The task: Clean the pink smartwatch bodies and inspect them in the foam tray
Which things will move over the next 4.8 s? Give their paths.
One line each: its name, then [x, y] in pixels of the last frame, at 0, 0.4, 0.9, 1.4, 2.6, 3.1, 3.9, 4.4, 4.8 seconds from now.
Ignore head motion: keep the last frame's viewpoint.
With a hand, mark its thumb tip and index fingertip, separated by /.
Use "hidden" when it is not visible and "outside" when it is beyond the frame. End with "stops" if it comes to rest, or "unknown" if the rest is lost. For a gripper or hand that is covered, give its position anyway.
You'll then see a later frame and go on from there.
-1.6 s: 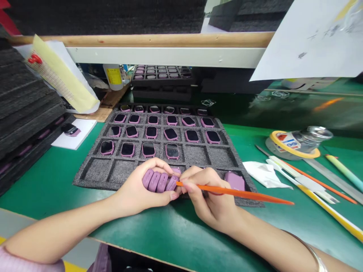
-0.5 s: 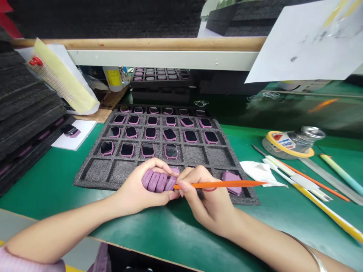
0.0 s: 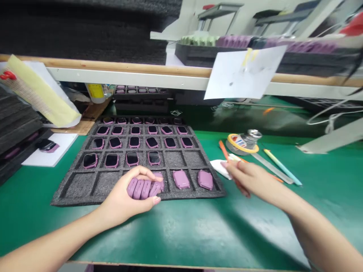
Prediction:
orange stick tool: [225, 153] [219, 181] stops
small white wipe: hidden hidden [212, 160] [162, 182] [165, 177] [173, 167] hidden hidden hidden
pink smartwatch body: [138, 189] [138, 188] [139, 190] [139, 187] [139, 189] [139, 187] [134, 196] stops
pink smartwatch body: [132, 187] [131, 186] [133, 188] [133, 186] [133, 188] [132, 186] [124, 198] stops
left hand: [159, 199]/[153, 182] [159, 195]/[153, 179] [160, 201]/[154, 183] [159, 198]/[152, 180] [160, 201]/[150, 180] [160, 200]/[149, 180] [159, 215]/[148, 184] [157, 207]/[142, 180] [159, 209]/[147, 176]
right hand: [218, 161]/[235, 179] [252, 164]/[251, 168] [210, 161]/[212, 157] [161, 184]/[158, 187] [165, 176]/[163, 181] [169, 167]/[168, 171] [162, 180]/[158, 164] [148, 174]/[131, 166] [141, 192]/[132, 168]

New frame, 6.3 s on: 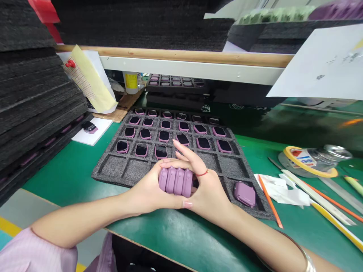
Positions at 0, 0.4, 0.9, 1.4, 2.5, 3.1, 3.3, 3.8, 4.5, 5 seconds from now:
pink smartwatch body: [188, 183] [197, 183] [198, 185] [194, 190] [179, 177] [179, 186] [178, 186] [179, 187] [177, 190] [179, 182]
pink smartwatch body: [179, 181] [188, 181] [189, 183] [185, 187] [169, 176] [166, 180] [165, 180] [166, 180] [168, 177] [163, 180]
pink smartwatch body: [171, 180] [179, 180] [180, 182] [176, 185] [161, 176] [159, 177] [158, 177] [159, 177] [161, 175] [156, 174]
pink smartwatch body: [163, 179] [170, 179] [170, 181] [167, 184] [154, 175] [152, 174] [151, 174] [152, 175] [155, 174] [152, 172]
left hand: [196, 206]/[181, 163] [198, 213]/[186, 169] [200, 214]/[185, 171] [200, 218]/[196, 179] [172, 164]/[190, 171] [168, 174]/[193, 181] [166, 172]/[192, 184] [168, 172]/[192, 174] [178, 182]/[185, 176] [171, 167]/[188, 176]
right hand: [167, 187]/[170, 144] [166, 194]/[181, 138] [169, 194]/[178, 148] [165, 198]/[182, 144] [178, 188]/[187, 185] [177, 205]/[183, 161] [177, 199]/[180, 166] [209, 186]/[206, 172] [171, 202]/[172, 167] [180, 190]/[177, 165]

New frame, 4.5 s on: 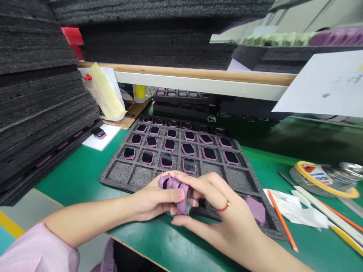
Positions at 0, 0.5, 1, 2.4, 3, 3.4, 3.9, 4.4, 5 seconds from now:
pink smartwatch body: [184, 199] [186, 192] [212, 169] stops
pink smartwatch body: [175, 186] [170, 188] [173, 184] [180, 190] [182, 189] [182, 195] [185, 193] [239, 177] [239, 179]
pink smartwatch body: [168, 183] [164, 182] [164, 188] [167, 190] [168, 190] [170, 187] [169, 188] [170, 188] [180, 190]
pink smartwatch body: [162, 182] [160, 180] [157, 188] [160, 191] [160, 191] [164, 185] [162, 185] [161, 193] [165, 191]
left hand: [185, 191]/[191, 186] [178, 176]/[194, 186] [177, 169]/[184, 177] [178, 167]/[192, 186] [178, 167]/[192, 184] [184, 175]/[188, 194] [183, 172]/[191, 189] [179, 166]/[182, 186] [178, 164]/[188, 189]
right hand: [177, 211]/[179, 176] [187, 200]/[184, 174] [213, 171]/[207, 160] [176, 206]/[179, 174] [207, 212]/[183, 205] [174, 210]/[178, 176] [182, 202]/[183, 177] [240, 179]/[235, 167] [175, 201]/[183, 199]

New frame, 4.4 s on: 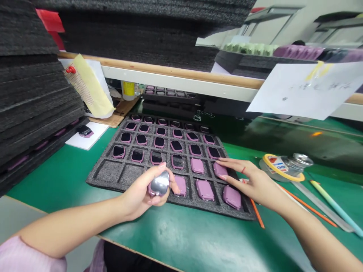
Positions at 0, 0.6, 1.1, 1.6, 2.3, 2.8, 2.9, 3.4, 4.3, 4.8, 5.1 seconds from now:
pink smartwatch body: [161, 184] [170, 184] [169, 184] [169, 185] [170, 185] [171, 187] [171, 188] [149, 166] [130, 175] stops
pink smartwatch body: [152, 190] [155, 187] [155, 187] [154, 187] [156, 188] [157, 188] [157, 190] [170, 212] [169, 187] stops
left hand: [169, 162]/[172, 181] [167, 160]/[177, 184] [168, 160]/[183, 179] [165, 159]/[183, 180] [170, 162]/[180, 180] [167, 160]/[176, 187] [168, 160]/[180, 190] [196, 268]/[182, 228] [169, 164]/[179, 188] [169, 159]/[184, 183] [169, 161]/[186, 184]
right hand: [221, 172]/[217, 162] [165, 195]/[173, 193] [178, 189]/[183, 168] [167, 199]/[168, 168] [186, 208]/[165, 201] [168, 196]/[169, 173] [168, 196]/[169, 172] [145, 171]/[147, 159] [170, 196]/[173, 194] [192, 179]/[195, 170] [166, 199]/[169, 171]

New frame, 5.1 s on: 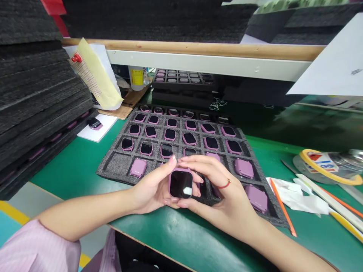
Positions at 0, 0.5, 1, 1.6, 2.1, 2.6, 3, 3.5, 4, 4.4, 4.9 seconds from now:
pink smartwatch body: [181, 184] [183, 185] [182, 185] [180, 187] [134, 163] [126, 163] [119, 163] stops
pink smartwatch body: [128, 144] [128, 144] [128, 144] [128, 144] [128, 144] [128, 146] [128, 148] [147, 135] [173, 169] [183, 163] [187, 177]
pink smartwatch body: [146, 148] [146, 148] [146, 148] [146, 148] [146, 148] [146, 148] [146, 148] [150, 150] [168, 166] [177, 165] [178, 177]
pink smartwatch body: [166, 151] [166, 151] [166, 151] [166, 151] [165, 151] [163, 151] [162, 151] [173, 145] [177, 181] [192, 164] [199, 182]
pink smartwatch body: [190, 153] [190, 153] [190, 153] [190, 153] [190, 153] hidden hidden hidden [195, 156] [202, 166] [208, 185]
left hand: [180, 155]/[200, 182] [179, 154]/[194, 182] [184, 162]/[192, 187] [182, 155]/[189, 183] outside/[199, 264] [156, 168]/[152, 170] [131, 142]/[127, 142] [153, 147]/[148, 144] [192, 174]/[180, 171] [190, 141]/[197, 157] [193, 154]/[204, 171]
right hand: [177, 196]/[181, 166] [211, 196]/[198, 189] [181, 209]/[178, 181] [180, 197]/[180, 171] [129, 171]/[133, 158] [162, 151]/[160, 148] [168, 157]/[160, 142] [174, 152]/[168, 136] [191, 163]/[184, 146] [206, 172]/[196, 146] [178, 187]/[182, 147]

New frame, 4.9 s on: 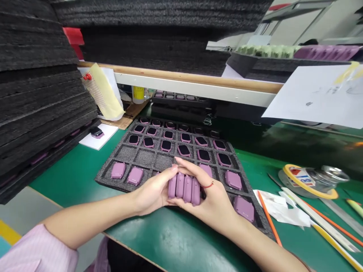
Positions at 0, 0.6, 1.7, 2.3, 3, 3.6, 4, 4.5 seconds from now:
pink smartwatch body: [180, 185] [182, 193] [187, 192] [180, 192] stops
pink smartwatch body: [172, 185] [174, 190] [176, 192] [172, 190] stops
pink smartwatch body: [188, 188] [190, 196] [195, 194] [189, 194] [187, 192] [187, 191] [187, 191] [187, 195]
pink smartwatch body: [196, 191] [198, 197] [204, 196] [197, 197] stops
left hand: [184, 164]/[195, 180] [199, 187]/[194, 188] [208, 228]/[198, 181] [204, 220]/[188, 176] [198, 208]/[188, 178] [197, 207]/[189, 179] [199, 208]/[189, 179] [204, 221]/[190, 175]
right hand: [172, 195]/[175, 157] [171, 201]/[186, 156] [174, 206]/[185, 163] [174, 196]/[177, 163] [170, 198]/[184, 157] [171, 198]/[186, 156] stops

